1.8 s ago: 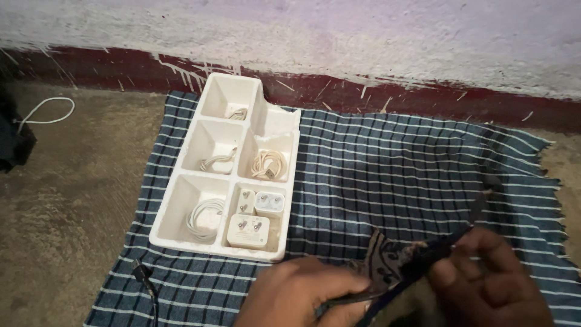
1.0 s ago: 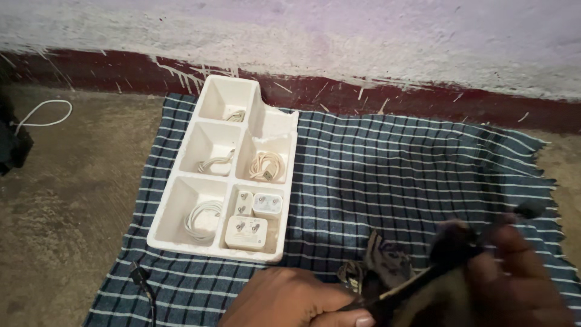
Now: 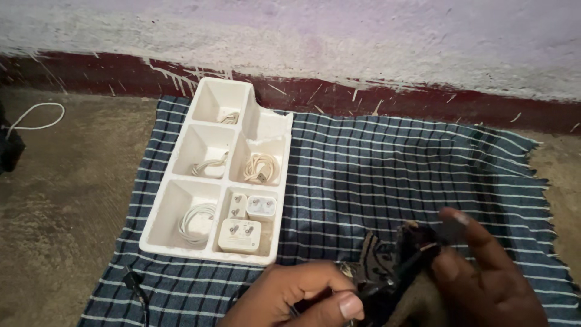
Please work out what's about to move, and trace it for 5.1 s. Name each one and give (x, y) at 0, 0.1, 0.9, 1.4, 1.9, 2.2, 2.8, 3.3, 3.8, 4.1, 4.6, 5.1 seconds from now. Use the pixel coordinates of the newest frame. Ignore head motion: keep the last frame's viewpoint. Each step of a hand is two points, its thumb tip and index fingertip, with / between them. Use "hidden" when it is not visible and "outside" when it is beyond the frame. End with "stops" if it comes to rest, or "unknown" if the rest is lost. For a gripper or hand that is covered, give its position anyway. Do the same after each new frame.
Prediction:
black USB cable: (368, 292) (373, 299) (364, 281) (366, 285) (353, 271) (350, 289) (349, 271) (354, 278) (351, 274) (352, 287) (350, 274) (355, 286)
navy and gold patterned rag: (404, 282) (402, 281) (417, 281) (411, 281) (393, 282) (386, 284) (377, 298) (375, 289) (374, 291) (376, 283) (374, 286) (382, 282)
left hand: (352, 302)/(350, 319) (357, 303)/(348, 321) (350, 292)/(347, 304) (351, 295)/(345, 304) (346, 284)/(336, 298) (363, 298)/(347, 300) (354, 282)/(335, 291) (362, 290)/(346, 297) (353, 286)/(340, 296) (361, 292)/(343, 302) (354, 284)/(340, 296) (364, 295)/(349, 305)
right hand: (443, 258)/(449, 223) (437, 261)/(443, 223) (455, 244)/(450, 215) (441, 247)/(436, 226) (430, 274)/(427, 235) (397, 288)/(408, 245) (407, 270)/(392, 268) (389, 274)/(392, 272) (398, 285)/(391, 289) (400, 273)/(388, 278) (398, 286)/(398, 287) (407, 292)/(400, 280)

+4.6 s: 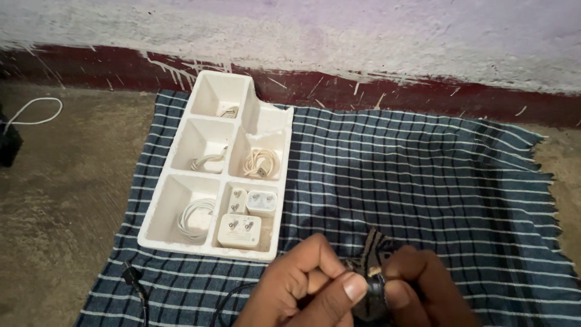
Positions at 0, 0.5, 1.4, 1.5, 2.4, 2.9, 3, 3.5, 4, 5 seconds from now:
black USB cable: (350, 270) (355, 282) (357, 281) (358, 281) (373, 285) (279, 275) (279, 274) outside outside outside
navy and gold patterned rag: (373, 282) (381, 277) (383, 281) (383, 283) outside outside outside outside outside outside
left hand: (353, 279)/(339, 291) (364, 290)/(349, 301) (365, 291)/(349, 293) (371, 291)/(356, 296) (430, 325)/(395, 288) (201, 298)/(178, 304) (205, 301)/(182, 296) outside/(205, 305) outside outside
right hand: (397, 281)/(398, 282) (406, 287)/(399, 275) (409, 269)/(403, 293) (414, 268)/(411, 287) (435, 281)/(423, 289) outside outside outside outside outside

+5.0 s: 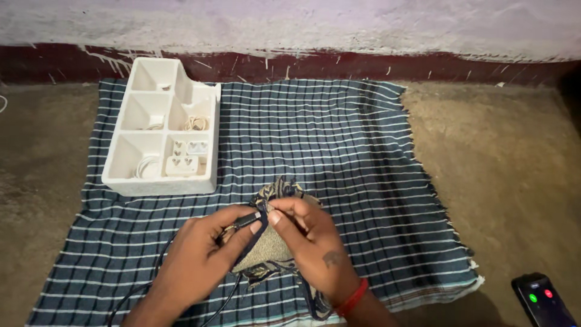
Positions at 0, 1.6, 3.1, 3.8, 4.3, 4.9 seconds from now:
black USB cable: (234, 227) (224, 233) (216, 227) (213, 200) (220, 211) (214, 209)
navy and gold patterned rag: (272, 245) (269, 248) (250, 248) (250, 243) (262, 241) (263, 246)
left hand: (257, 230)/(258, 211) (250, 235)/(254, 231) (233, 228)/(238, 225) (232, 206)/(230, 212) (232, 209)/(237, 208) (233, 211)/(233, 215)
right hand: (274, 218)/(269, 214) (486, 236)/(504, 219) (258, 212)/(257, 224) (260, 217)/(256, 212) (273, 209)/(273, 205) (276, 203)/(275, 197)

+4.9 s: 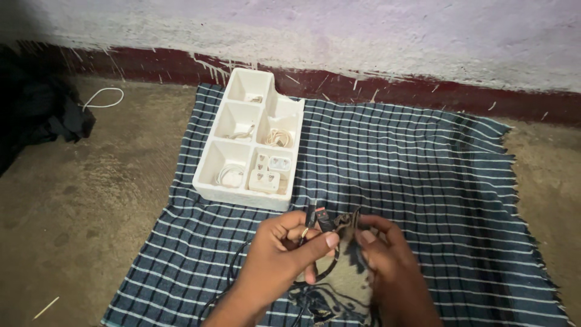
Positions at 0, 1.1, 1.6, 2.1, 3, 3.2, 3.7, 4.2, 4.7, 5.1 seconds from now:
black USB cable: (313, 232) (320, 235) (308, 221) (318, 230) (315, 227) (309, 219) (308, 217) (286, 198) (365, 165) (377, 189)
navy and gold patterned rag: (343, 274) (346, 274) (347, 267) (350, 272) (335, 277) (327, 274) (346, 278) (371, 266) (395, 262) (397, 259)
left hand: (333, 238)/(331, 241) (336, 245)/(342, 253) (321, 224)/(324, 233) (335, 238)/(338, 247) (333, 228)/(336, 238) (288, 197)/(296, 204) (230, 168)/(238, 178) (122, 139)/(129, 162) (213, 167)/(226, 167) (283, 253)/(283, 227)
right hand: (365, 234)/(360, 225) (351, 262)/(348, 240) (355, 283)/(353, 259) (377, 245)/(362, 249) (343, 265)/(338, 262) (342, 266)/(339, 267) (379, 267)/(364, 267) (430, 238)/(421, 243) (502, 192)/(477, 197) (514, 199)/(495, 191)

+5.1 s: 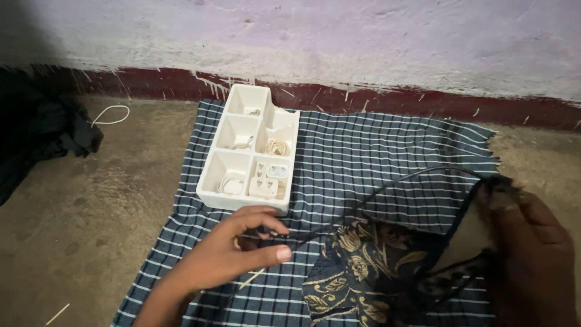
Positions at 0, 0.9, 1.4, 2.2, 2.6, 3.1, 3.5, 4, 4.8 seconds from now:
black USB cable: (372, 195) (306, 178) (308, 242) (313, 198) (340, 256) (318, 251) (335, 267) (331, 247) (320, 244)
navy and gold patterned rag: (395, 263) (368, 269) (362, 277) (373, 272) (355, 284) (361, 278) (355, 283) (358, 281) (361, 279)
left hand: (285, 258)/(285, 234) (189, 166)/(201, 175) (337, 244)/(312, 186) (272, 250)/(244, 186) (326, 251)/(317, 271) (306, 224)/(299, 217) (333, 255)/(328, 251) (330, 255)/(328, 244) (328, 254)/(322, 242)
right hand: (502, 203)/(484, 196) (423, 224)/(409, 224) (397, 244)/(390, 237) (429, 230)/(418, 225) (383, 264)/(371, 257) (396, 251)/(386, 239) (375, 267)/(365, 256) (384, 262)/(376, 250) (401, 253)/(394, 247)

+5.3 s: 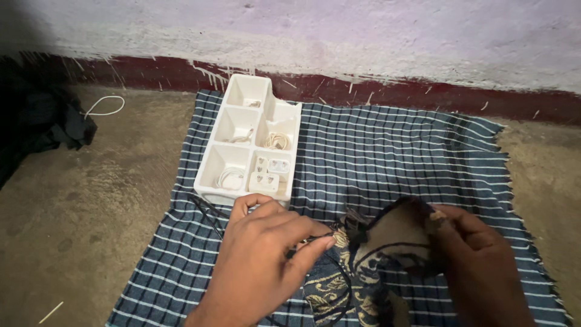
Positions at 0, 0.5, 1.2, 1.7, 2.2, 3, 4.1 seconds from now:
black USB cable: (309, 241) (310, 242) (310, 245) (307, 247) (308, 248) (313, 254) (308, 252)
navy and gold patterned rag: (372, 263) (363, 268) (355, 270) (350, 272) stops
left hand: (329, 243)/(321, 237) (328, 248)/(325, 237) (333, 251)/(327, 246) (330, 249)/(331, 245) (331, 252)/(331, 248) (332, 262)/(329, 258) (331, 258)/(327, 258)
right hand: (434, 219)/(423, 217) (401, 224)/(390, 218) (381, 236)/(370, 225) (382, 236)/(365, 225) (380, 237)/(366, 229) (370, 262)/(352, 247) (363, 252)/(351, 245)

